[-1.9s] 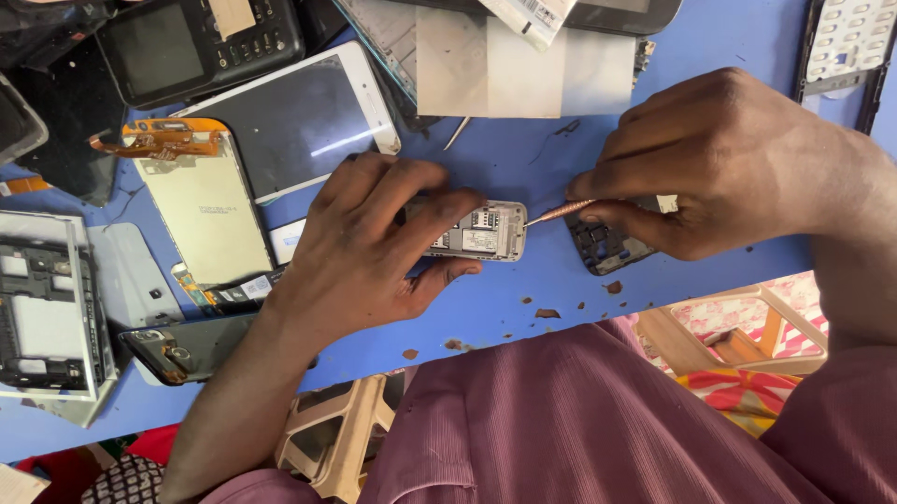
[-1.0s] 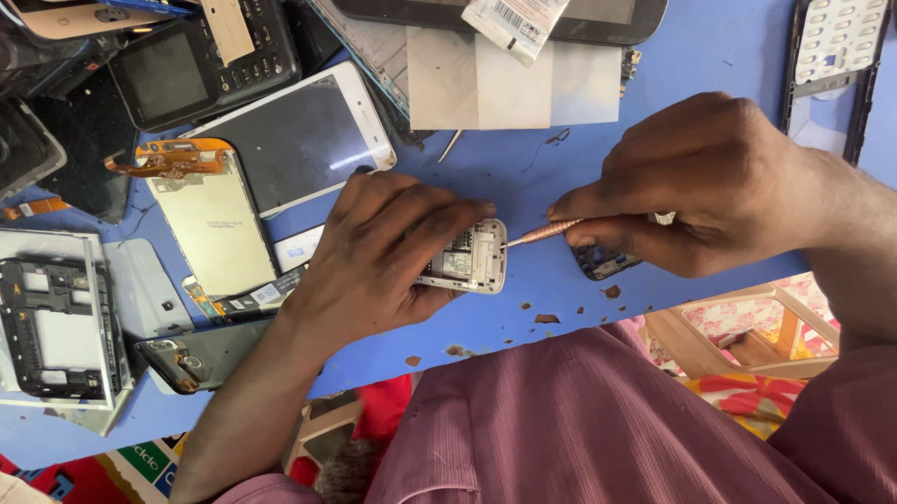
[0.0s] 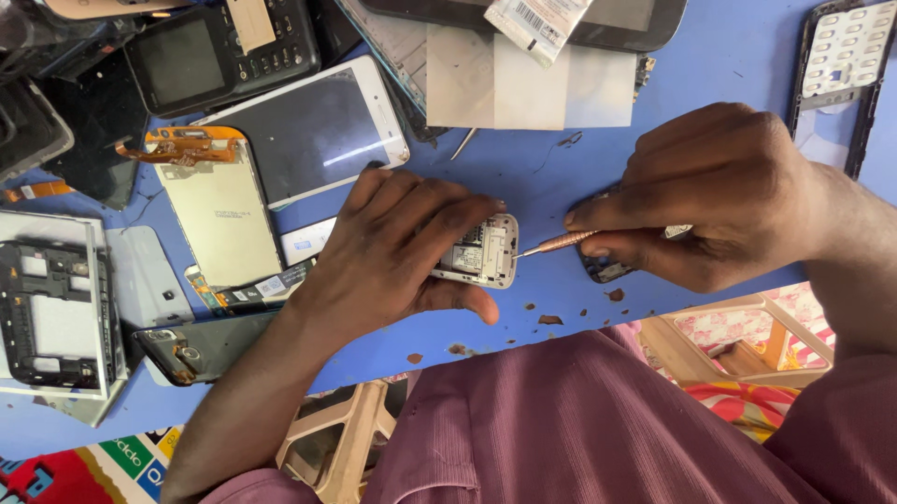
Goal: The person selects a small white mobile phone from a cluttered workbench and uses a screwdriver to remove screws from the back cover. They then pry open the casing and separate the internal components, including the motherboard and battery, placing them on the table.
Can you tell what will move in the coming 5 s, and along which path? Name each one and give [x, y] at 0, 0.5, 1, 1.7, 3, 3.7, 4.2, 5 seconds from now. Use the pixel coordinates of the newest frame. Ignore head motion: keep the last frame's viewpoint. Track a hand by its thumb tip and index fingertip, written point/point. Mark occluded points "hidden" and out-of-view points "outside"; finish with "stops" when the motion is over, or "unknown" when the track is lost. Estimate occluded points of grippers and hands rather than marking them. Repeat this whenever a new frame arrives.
small white phone housing: [468, 249] [465, 245] [465, 239] [459, 243] [462, 247] [462, 247] [457, 242] [454, 236]
blue circuit board with attached small display: [464, 251] [462, 248] [462, 242] [456, 245] [456, 248] [456, 249] [448, 246] [447, 239]
left hand: [497, 324]/[487, 203] [499, 317]/[486, 200] [503, 300]/[486, 195] [498, 316]/[486, 201] [496, 317]/[489, 204] [494, 316]/[489, 206] [488, 314]/[483, 198] [494, 306]/[482, 188]
right hand: [596, 249]/[581, 222] [590, 244]/[577, 221] [577, 245]/[570, 217] [583, 255]/[566, 220] [580, 262]/[570, 227] [585, 259]/[582, 227] [583, 266]/[579, 231] [573, 257]/[572, 233]

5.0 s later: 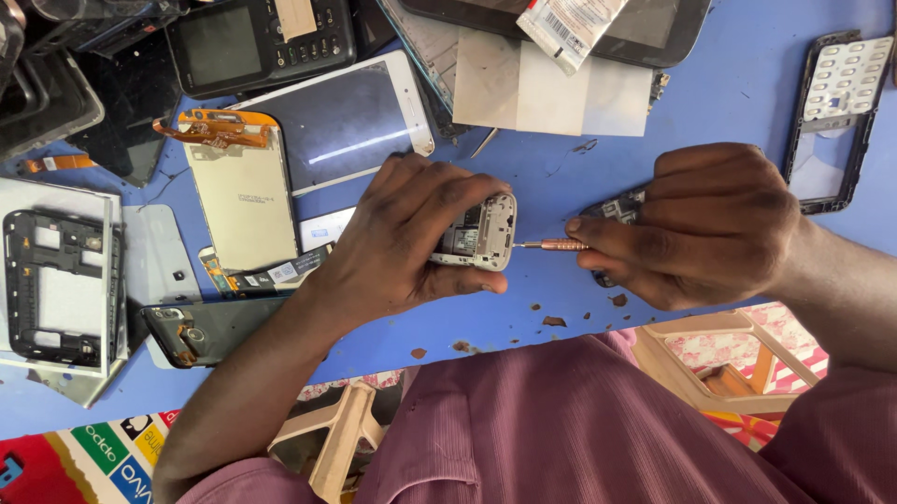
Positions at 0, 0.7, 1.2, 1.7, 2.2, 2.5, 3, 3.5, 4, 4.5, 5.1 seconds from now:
copper-colored precision screwdriver: [577, 245] [580, 251] [572, 249] [564, 243] [572, 245] [561, 245] [568, 252] [576, 220] [570, 214] stops
blue circuit board with attached small display: [461, 235] [458, 235] [462, 233] [478, 231] [463, 234] [461, 232] [464, 239] [476, 252] stops
left hand: [505, 301]/[497, 187] [503, 298]/[494, 185] [509, 292]/[495, 183] [512, 283]/[504, 185] [502, 289]/[496, 186] [500, 284]/[489, 183] [500, 291]/[492, 193] [484, 291]/[481, 204] [477, 287]/[481, 204] [463, 258]/[488, 207] [473, 246]/[499, 221]
right hand: [583, 256]/[583, 233] [586, 265]/[585, 235] [576, 253]/[576, 235] [577, 252]/[588, 241] [571, 252]/[577, 231] [573, 257]/[577, 236] [578, 258]/[584, 242] [581, 236]/[581, 208] [570, 235]/[570, 205] [575, 228]/[578, 205] [588, 228]/[580, 211]

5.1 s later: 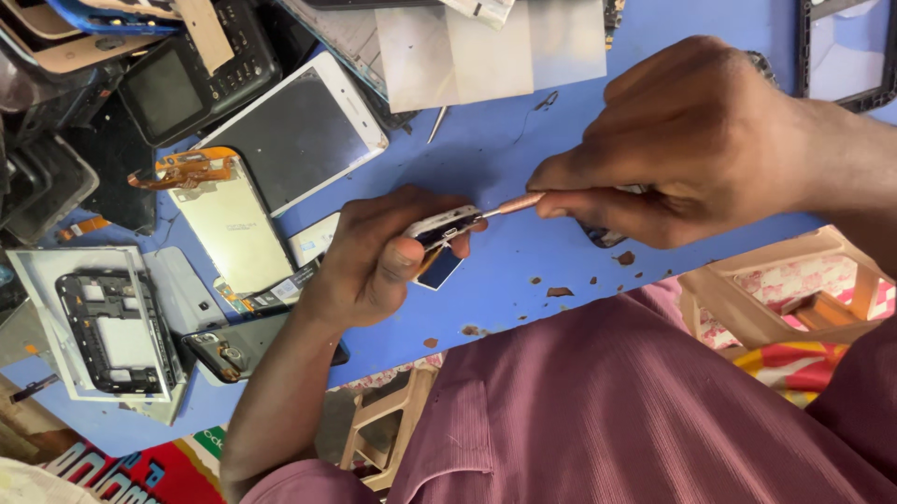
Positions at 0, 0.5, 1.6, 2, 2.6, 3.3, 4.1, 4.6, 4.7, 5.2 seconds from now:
copper-colored precision screwdriver: [535, 197] [548, 203] [552, 174] [551, 148] [574, 132] [559, 153] [539, 159] [546, 152] [540, 155] [565, 217]
small white phone housing: [435, 225] [437, 246] [453, 226] [473, 206] [451, 196] [415, 176] [432, 214] [443, 230] [441, 234] [427, 249]
blue circuit board with attached small display: [437, 249] [456, 255] [448, 230] [472, 208] [464, 191] [456, 187] [462, 237] [479, 229] [476, 233] [438, 251]
left hand: [420, 253]/[473, 215] [445, 296]/[466, 207] [505, 276]/[457, 170] [494, 247]/[457, 164] [478, 244]/[421, 156] [418, 218]/[399, 119] [360, 238]/[447, 165] [453, 308]/[449, 192] [448, 317]/[453, 199] [434, 313]/[453, 219]
right hand: [559, 215]/[546, 198] [561, 226]/[539, 201] [529, 226]/[518, 192] [543, 185]/[540, 171] [565, 160]/[559, 150] [536, 213]/[542, 179] [546, 193]/[542, 185] [557, 187]/[545, 178] [548, 192]/[538, 184] [582, 275]/[557, 230]

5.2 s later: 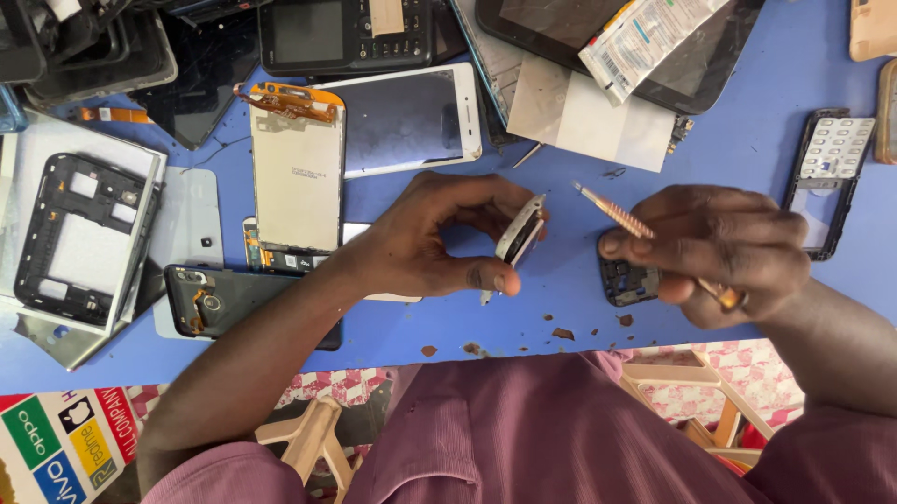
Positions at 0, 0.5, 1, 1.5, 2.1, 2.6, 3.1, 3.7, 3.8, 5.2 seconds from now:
copper-colored precision screwdriver: [649, 237] [644, 260] [651, 230] [627, 214] [650, 243] [626, 214] [647, 266] [613, 219] [610, 215] [689, 240]
small white phone housing: [513, 241] [515, 250] [512, 268] [514, 281] [509, 277] [505, 280] [506, 283] [510, 289] [509, 289] [520, 279]
blue circuit board with attached small display: [524, 245] [532, 260] [516, 277] [523, 288] [513, 284] [508, 288] [506, 293] [511, 298] [510, 298] [527, 290]
left hand: [513, 299]/[538, 221] [523, 301]/[549, 214] [534, 301]/[545, 235] [533, 316]/[543, 252] [529, 315]/[540, 248] [530, 316]/[539, 257] [527, 326]/[540, 261] [545, 331]/[546, 273] [544, 332]/[546, 272] [550, 330]/[559, 239]
right hand: [661, 284]/[632, 248] [672, 298]/[630, 253] [658, 236]/[622, 227] [644, 204]/[603, 221] [641, 252]/[622, 241] [633, 218]/[608, 224] [613, 283]/[620, 256] [618, 227]/[600, 235] [614, 219]/[597, 232] [685, 251]/[669, 236]

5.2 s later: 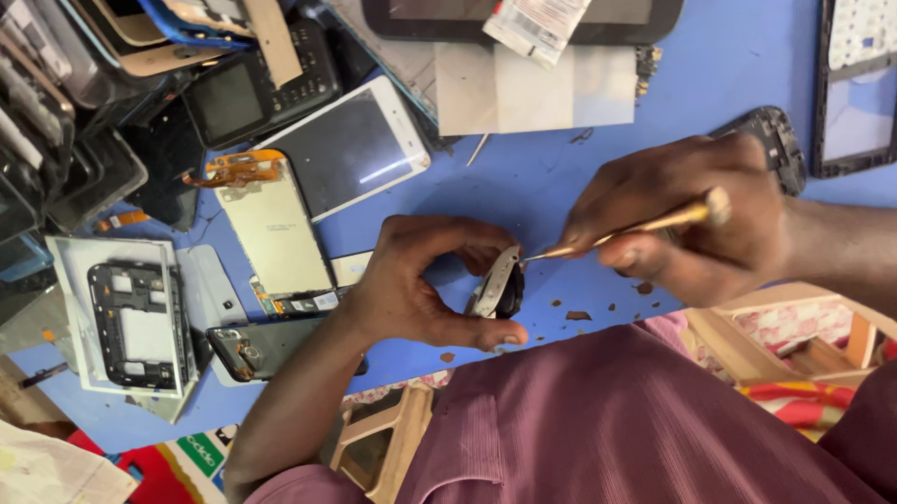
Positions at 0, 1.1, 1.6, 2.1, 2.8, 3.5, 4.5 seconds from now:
copper-colored precision screwdriver: [622, 232] [571, 207] [576, 199] [575, 193] [549, 178] [570, 125] [553, 137]
small white phone housing: [492, 286] [414, 252] [339, 164] [330, 164] stops
blue circuit board with attached small display: [509, 293] [509, 257] [509, 257] [501, 253] [487, 235] [498, 208] [495, 209]
left hand: [515, 340]/[512, 243] [346, 238]/[447, 191] [396, 207]/[316, 148] [510, 314]/[481, 191] [475, 260]/[455, 173] [437, 259]/[438, 165] [466, 239]/[466, 216]
right hand: [616, 247]/[603, 230] [552, 245]/[552, 237] [555, 227]/[550, 225] [551, 232]/[544, 223] [549, 216]/[532, 209] [561, 180]/[554, 151] [552, 194]/[537, 164]

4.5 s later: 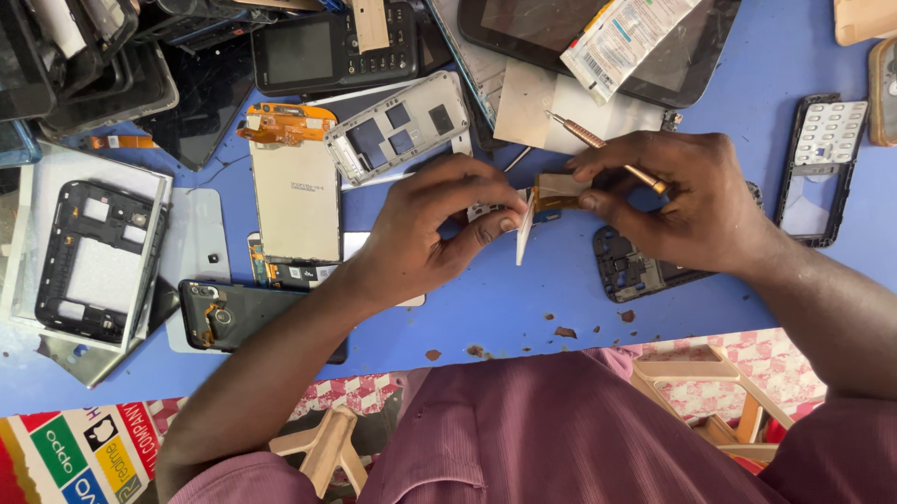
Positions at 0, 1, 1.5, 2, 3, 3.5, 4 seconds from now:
copper-colored precision screwdriver: [605, 150] [597, 156] [583, 202] [576, 218] [593, 179] [598, 163] [599, 158]
blue circuit board with attached small display: [527, 207] [527, 217] [523, 237] [527, 241] [529, 234] [528, 230] [528, 225]
left hand: [513, 223]/[522, 200] [529, 235]/[531, 166] [520, 250]/[540, 210] [524, 285]/[520, 236] [504, 273]/[533, 193] [503, 265]/[524, 188] [503, 257]/[509, 194]
right hand: [589, 200]/[588, 169] [595, 199]/[576, 167] [574, 237]/[561, 212] [570, 259]/[560, 239] [581, 253]/[568, 197] [582, 252]/[571, 182] [587, 247]/[575, 175]

